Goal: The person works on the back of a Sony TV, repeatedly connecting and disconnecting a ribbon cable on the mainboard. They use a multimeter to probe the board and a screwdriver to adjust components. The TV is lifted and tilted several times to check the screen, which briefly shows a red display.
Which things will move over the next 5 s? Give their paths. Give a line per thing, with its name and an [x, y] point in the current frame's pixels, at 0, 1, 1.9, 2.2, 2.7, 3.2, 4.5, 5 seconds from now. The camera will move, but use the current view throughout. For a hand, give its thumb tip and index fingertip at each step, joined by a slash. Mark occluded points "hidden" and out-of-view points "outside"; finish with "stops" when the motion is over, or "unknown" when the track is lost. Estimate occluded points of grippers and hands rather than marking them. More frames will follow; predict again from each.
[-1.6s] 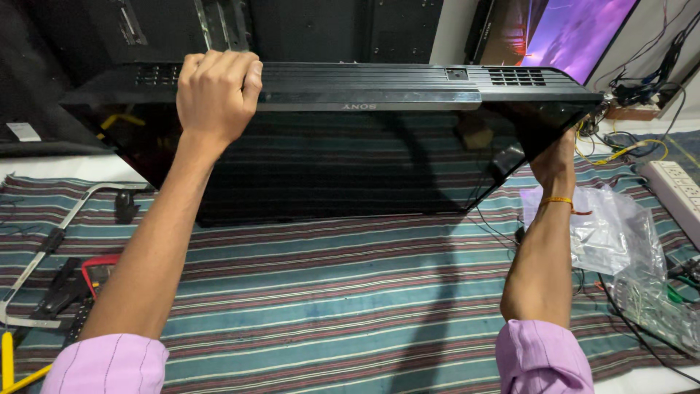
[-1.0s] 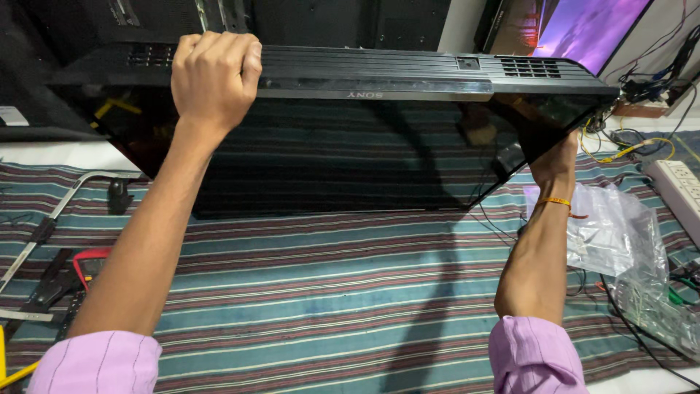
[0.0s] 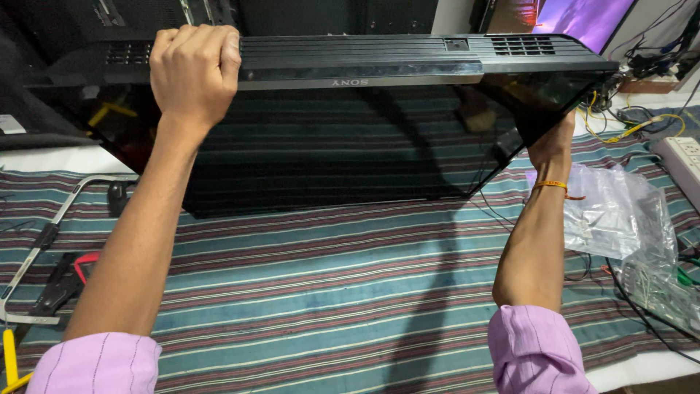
left hand: [226, 40]/[232, 48] [225, 39]/[231, 48] [225, 38]/[231, 49] [223, 40]/[231, 49] [221, 41]/[230, 49] [219, 44]/[229, 50] [214, 51]/[225, 53] [214, 51]/[227, 53]
right hand: [578, 77]/[535, 67] [569, 78]/[527, 68] [572, 88]/[535, 77] [571, 88]/[528, 80] [575, 90]/[529, 79] [575, 92]/[525, 82] [554, 93]/[512, 82] [557, 94]/[515, 85]

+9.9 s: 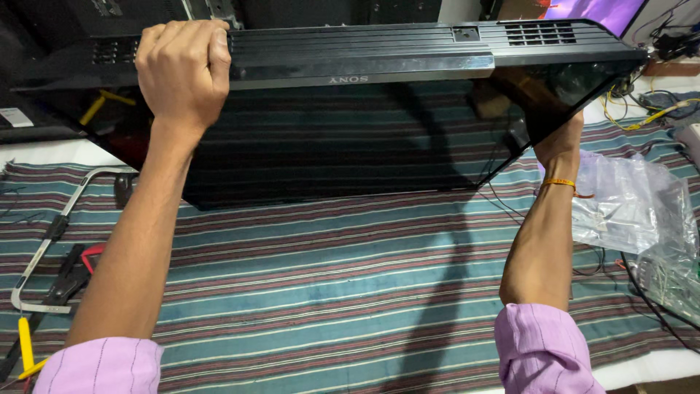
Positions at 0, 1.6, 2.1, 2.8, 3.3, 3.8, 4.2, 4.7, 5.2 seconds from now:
black Sony TV: [331, 117] [339, 121] [337, 139] [327, 137] [344, 254] [350, 299] [348, 292] stops
black power cable with plug: [501, 201] [501, 201] [501, 201] [501, 201] [501, 201] [501, 201] [501, 201] [501, 201] [465, 264]
left hand: [208, 39]/[223, 38] [213, 37]/[224, 37] [227, 65]/[223, 49] [247, 120]/[208, 54] [281, 309]/[233, 230] outside outside outside outside
right hand: [573, 80]/[531, 68] [591, 85]/[546, 66] [441, 251]/[448, 239] [516, 272]/[538, 262] [480, 338]/[487, 282] outside outside outside [408, 342]/[409, 329]

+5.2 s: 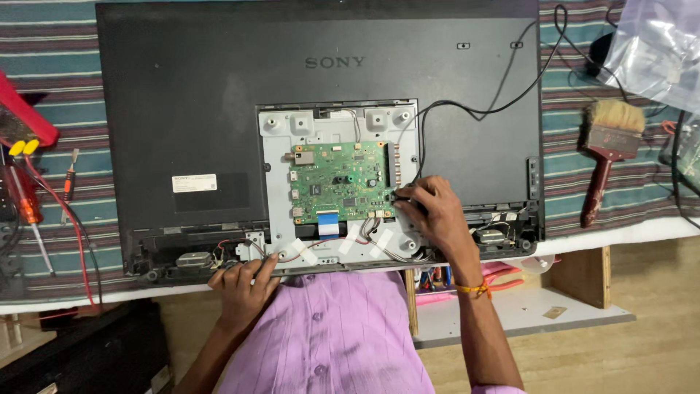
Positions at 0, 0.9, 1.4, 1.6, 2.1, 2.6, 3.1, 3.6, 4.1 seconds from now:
black Sony TV: [326, 142] [314, 141] [312, 143] [312, 144] [310, 147] [322, 150] [315, 147] stops
black power cable with plug: [477, 114] [455, 102] [458, 103] [457, 105] [471, 115] [478, 118] [475, 119] [474, 119] [530, 37]
left hand: [279, 278]/[272, 258] [264, 260]/[262, 241] unknown
right hand: [397, 206]/[401, 193] [404, 204]/[409, 192] [398, 196]/[399, 186] [395, 198]/[396, 190] [397, 208]/[400, 196] [402, 207]/[399, 195] [392, 206]/[394, 189] [376, 186]/[405, 167] [365, 253]/[381, 237]

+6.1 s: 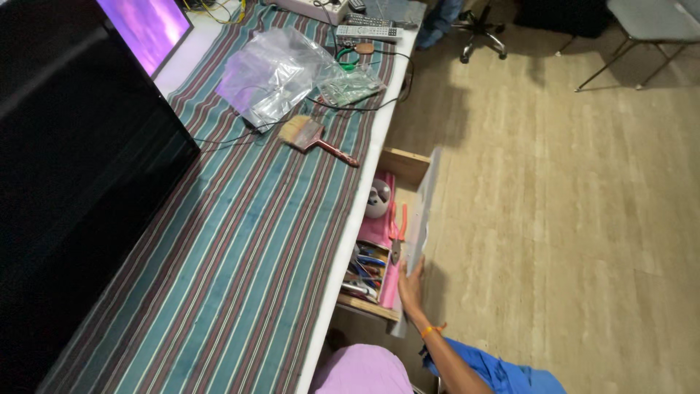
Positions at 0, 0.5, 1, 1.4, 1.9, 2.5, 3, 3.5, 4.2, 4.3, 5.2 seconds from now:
wooden tool drawer with grey front: [392, 235] [367, 247] [357, 219] stops
right hand: [401, 247]/[428, 240] [362, 286]/[372, 276] [377, 337]/[388, 331] [355, 336]/[365, 331] [354, 318]/[363, 316] [351, 303]/[359, 303] [349, 296]/[356, 298] [344, 293]/[349, 295] [361, 230]/[348, 224] [347, 228]/[317, 230] [264, 263]/[263, 259]

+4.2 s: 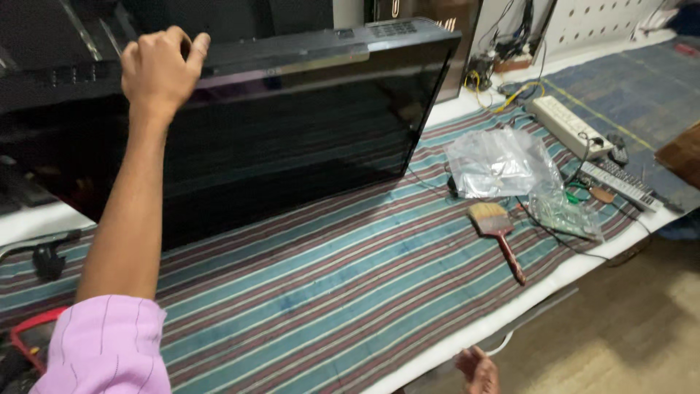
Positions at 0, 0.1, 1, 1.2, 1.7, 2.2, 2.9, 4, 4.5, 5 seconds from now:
black Sony TV: [246, 140] [244, 141] [252, 143] [254, 141] [256, 140] [256, 139] [253, 139] [257, 150] [297, 270] [315, 299]
left hand: [206, 39]/[188, 52] [205, 38]/[186, 48] [206, 35]/[188, 52] [206, 37]/[189, 50] [205, 34]/[188, 47] [204, 34]/[187, 47] [200, 36]/[187, 49] [238, 100]/[197, 56] [294, 346]/[288, 281] outside/[306, 390]
right hand: [493, 348]/[479, 330] [481, 333]/[450, 309] [390, 294]/[390, 291] [392, 295]/[392, 293] [392, 296]/[391, 295] [391, 293]/[391, 291] [390, 295]/[390, 294] [388, 291]/[387, 287] [413, 296]/[396, 295] [411, 357]/[388, 350]

